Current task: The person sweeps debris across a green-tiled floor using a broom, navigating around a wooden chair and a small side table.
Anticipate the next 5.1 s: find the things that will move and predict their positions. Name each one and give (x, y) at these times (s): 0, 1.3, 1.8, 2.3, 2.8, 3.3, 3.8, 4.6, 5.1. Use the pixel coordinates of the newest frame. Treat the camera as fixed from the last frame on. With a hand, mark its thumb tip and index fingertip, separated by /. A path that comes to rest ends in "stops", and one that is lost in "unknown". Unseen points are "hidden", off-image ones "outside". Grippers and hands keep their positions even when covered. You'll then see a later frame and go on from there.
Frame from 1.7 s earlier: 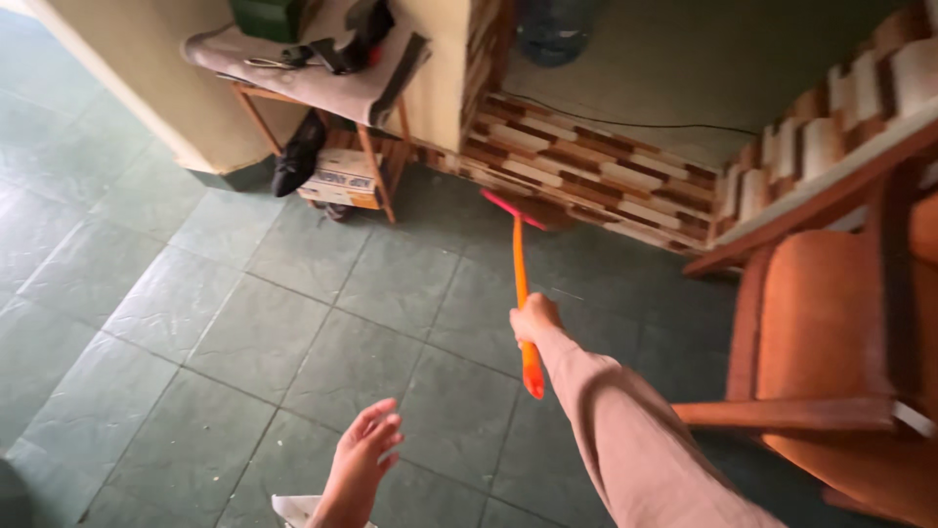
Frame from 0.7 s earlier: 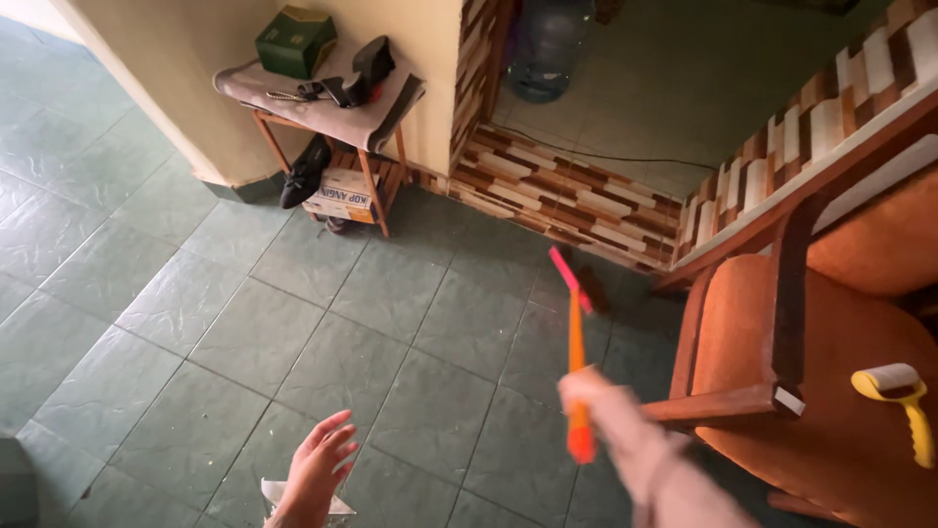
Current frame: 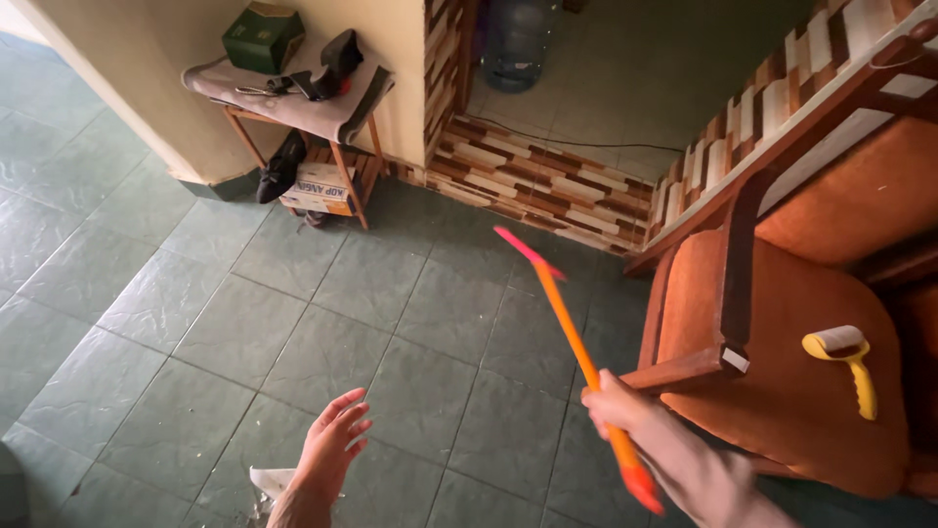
orange-handled broom with pink head: (575, 345) (545, 436) (664, 281) (585, 289) (697, 229) (465, 182) (515, 216) (504, 205) (498, 235)
left hand: (360, 408)/(362, 394) (402, 411)/(405, 397) (434, 354)/(432, 342) (465, 331)/(460, 321) (455, 285)/(449, 278) (398, 300)/(395, 294) (363, 304)/(362, 298) (378, 311)/(376, 304) (366, 316)/(362, 308)
right hand: (579, 414)/(564, 415) (637, 440)/(604, 451) (682, 327)/(684, 332) (641, 292)/(628, 302) (712, 257)/(697, 250) (474, 212)/(481, 214) (579, 235)/(565, 235) (563, 201)/(553, 216) (509, 255)/(512, 268)

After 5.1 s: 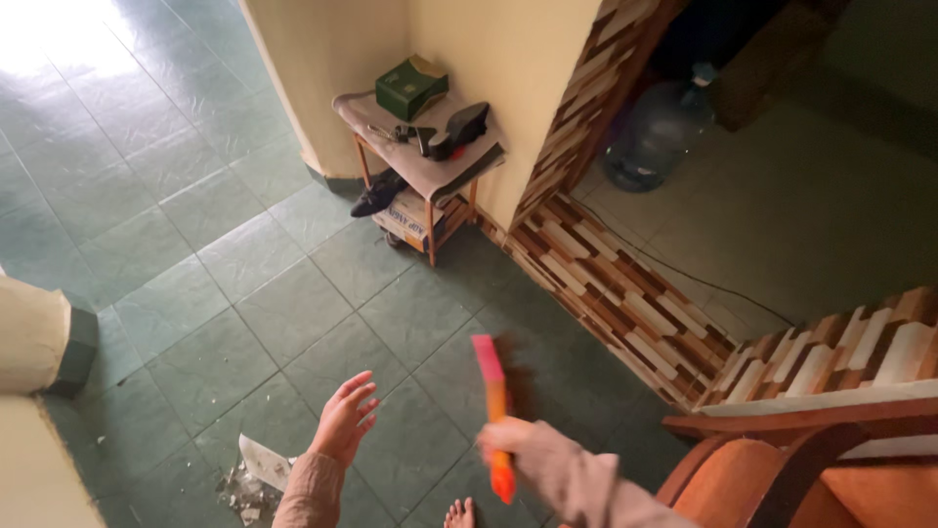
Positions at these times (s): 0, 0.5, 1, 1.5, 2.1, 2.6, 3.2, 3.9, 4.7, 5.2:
orange-handled broom with pink head: (497, 403) (543, 365) (395, 329) (482, 400) (568, 492) (519, 475) (595, 483) (624, 520) outside (505, 472)
left hand: (367, 388)/(370, 375) (338, 392)/(340, 379) (339, 397)/(341, 385) (476, 401)/(484, 401) (522, 497)/(534, 491) (449, 453)/(471, 458) (469, 438)/(481, 440) (471, 459)/(482, 460) (454, 470)/(469, 473) (453, 453)/(456, 454)
right hand: (497, 430)/(494, 445) (561, 405)/(556, 408) (410, 367)/(410, 370) (520, 485)/(525, 486) (525, 509)/(525, 519) (489, 466)/(483, 466) (568, 463)/(563, 460) (591, 501)/(573, 501) (571, 501)/(560, 499) (479, 460)/(457, 456)

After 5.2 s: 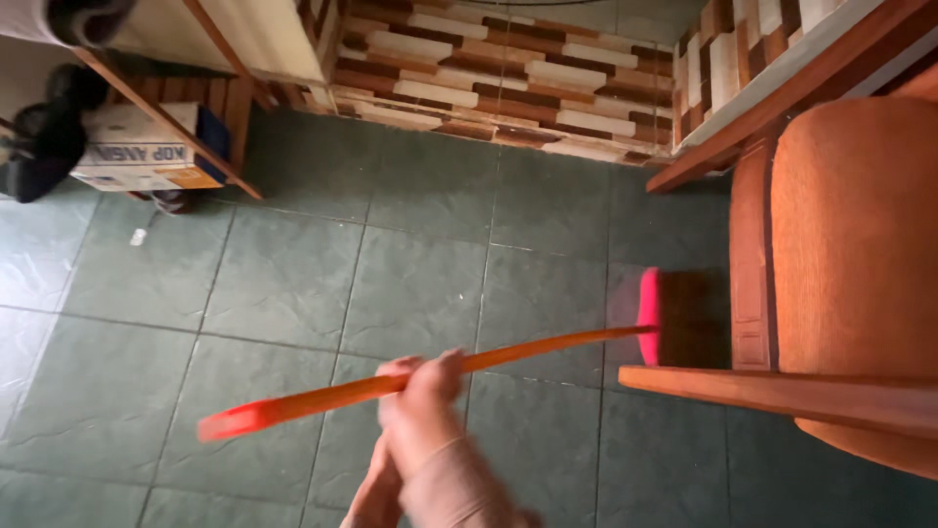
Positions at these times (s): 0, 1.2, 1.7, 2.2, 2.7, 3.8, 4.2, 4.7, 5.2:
orange-handled broom with pink head: (484, 361) (453, 403) (656, 339) outside hidden outside hidden outside (590, 69)
left hand: (413, 386)/(418, 384) (334, 456)/(362, 430) (335, 448)/(374, 412) (385, 481)/(410, 457) (341, 520)/(356, 481) (259, 474)/(287, 435) (231, 440)/(266, 396) (265, 387)/(282, 358) (251, 265)/(261, 250)
right hand: (443, 373)/(411, 391) (405, 442)/(353, 479) (642, 413)/(655, 416) outside unknown

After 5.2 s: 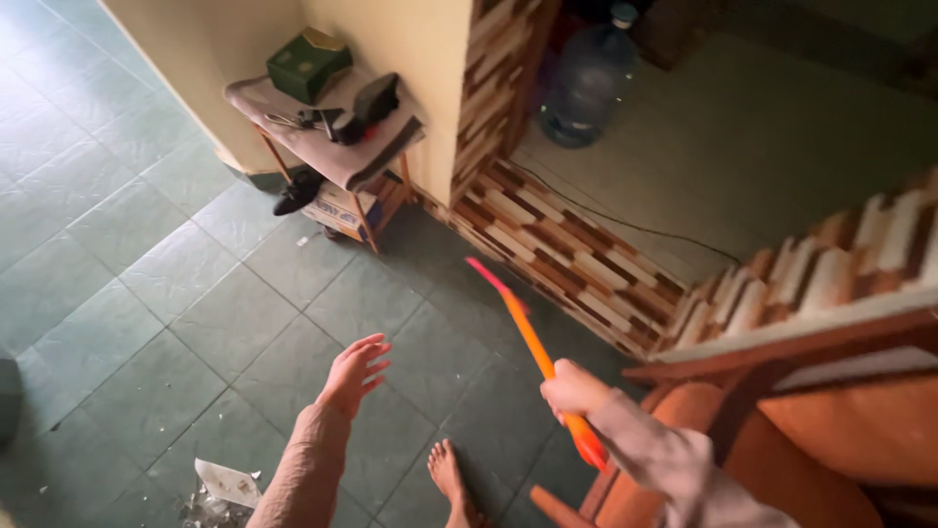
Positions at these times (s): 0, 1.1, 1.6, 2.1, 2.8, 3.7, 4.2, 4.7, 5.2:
orange-handled broom with pink head: (536, 349) (452, 235) (443, 223) (306, 240) (311, 255) (473, 400) (312, 275) (462, 343) (323, 278)
left hand: (377, 347)/(382, 336) (369, 283)/(373, 277) (356, 305)/(354, 302) (315, 328)/(318, 321) (298, 356)/(296, 349) (500, 459)/(489, 452) (489, 433)/(481, 428) (470, 424)/(460, 424) (457, 438)/(447, 437)
right hand: (521, 407)/(522, 407) (462, 267)/(464, 272) (500, 234)/(502, 234) (324, 272)/(329, 269) (349, 263)/(355, 256) (461, 350)/(467, 352) (367, 248)/(363, 252) (452, 284)/(453, 301) (361, 246)/(356, 252)

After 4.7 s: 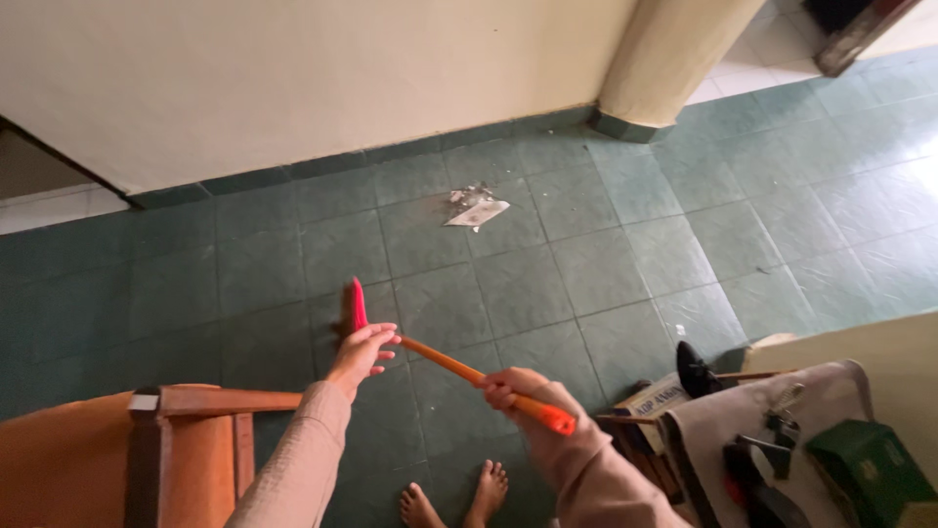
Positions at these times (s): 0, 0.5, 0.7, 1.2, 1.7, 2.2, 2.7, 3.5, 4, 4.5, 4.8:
orange-handled broom with pink head: (444, 361) (589, 321) (516, 323) (581, 303) (509, 240) (383, 215) (528, 155) (423, 156) (577, 181) (418, 162) (514, 227)
white piece of paper: (478, 214) (478, 214) (478, 214) (478, 214) (478, 214) (478, 214) (478, 214) (478, 214) (590, 188) (647, 182) (647, 182)
pile of dust and small debris: (469, 195) (469, 195) (469, 195) (469, 195) (469, 195) (469, 195) (461, 185) (459, 118) (572, 147) (638, 162) (638, 162)
left hand: (387, 333)/(394, 330) (387, 318)/(395, 314) (389, 302)/(397, 299) (399, 281)/(408, 280) (389, 229)/(396, 230) (362, 216)/(370, 216) (371, 205)/(378, 207) (378, 202)/(386, 203) (367, 217)/(374, 218) (376, 217)/(384, 219) (359, 215)/(367, 217)
right hand: (499, 394)/(484, 383) (599, 370)/(596, 364) (558, 376)/(550, 367) (610, 302)/(609, 298) (570, 269)/(560, 266) (397, 234)/(394, 234) (563, 179)/(552, 177) (456, 184)/(450, 174) (581, 231)/(576, 218) (447, 198)/(443, 195) (524, 240)/(518, 247)

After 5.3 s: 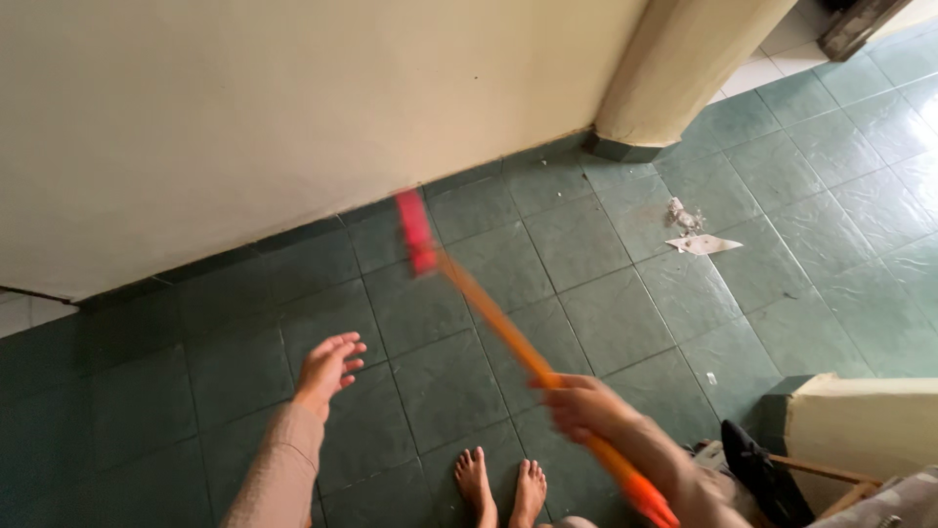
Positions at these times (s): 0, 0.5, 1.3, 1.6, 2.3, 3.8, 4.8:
orange-handled broom with pink head: (513, 340) (230, 398) (523, 351) (477, 367) (655, 330) (685, 208) (717, 205)
left hand: (349, 345)/(358, 337) (232, 398)/(238, 386) (245, 412)/(256, 397) (320, 372)/(327, 359) (415, 342)/(423, 335) (566, 199)/(570, 201) (609, 188)/(610, 195)
right hand: (548, 396)/(531, 386) (275, 416)/(275, 429) (606, 397)/(582, 390) (539, 459)/(525, 446) (637, 373)/(643, 378) (762, 275)/(701, 266) (748, 249)/(735, 242)

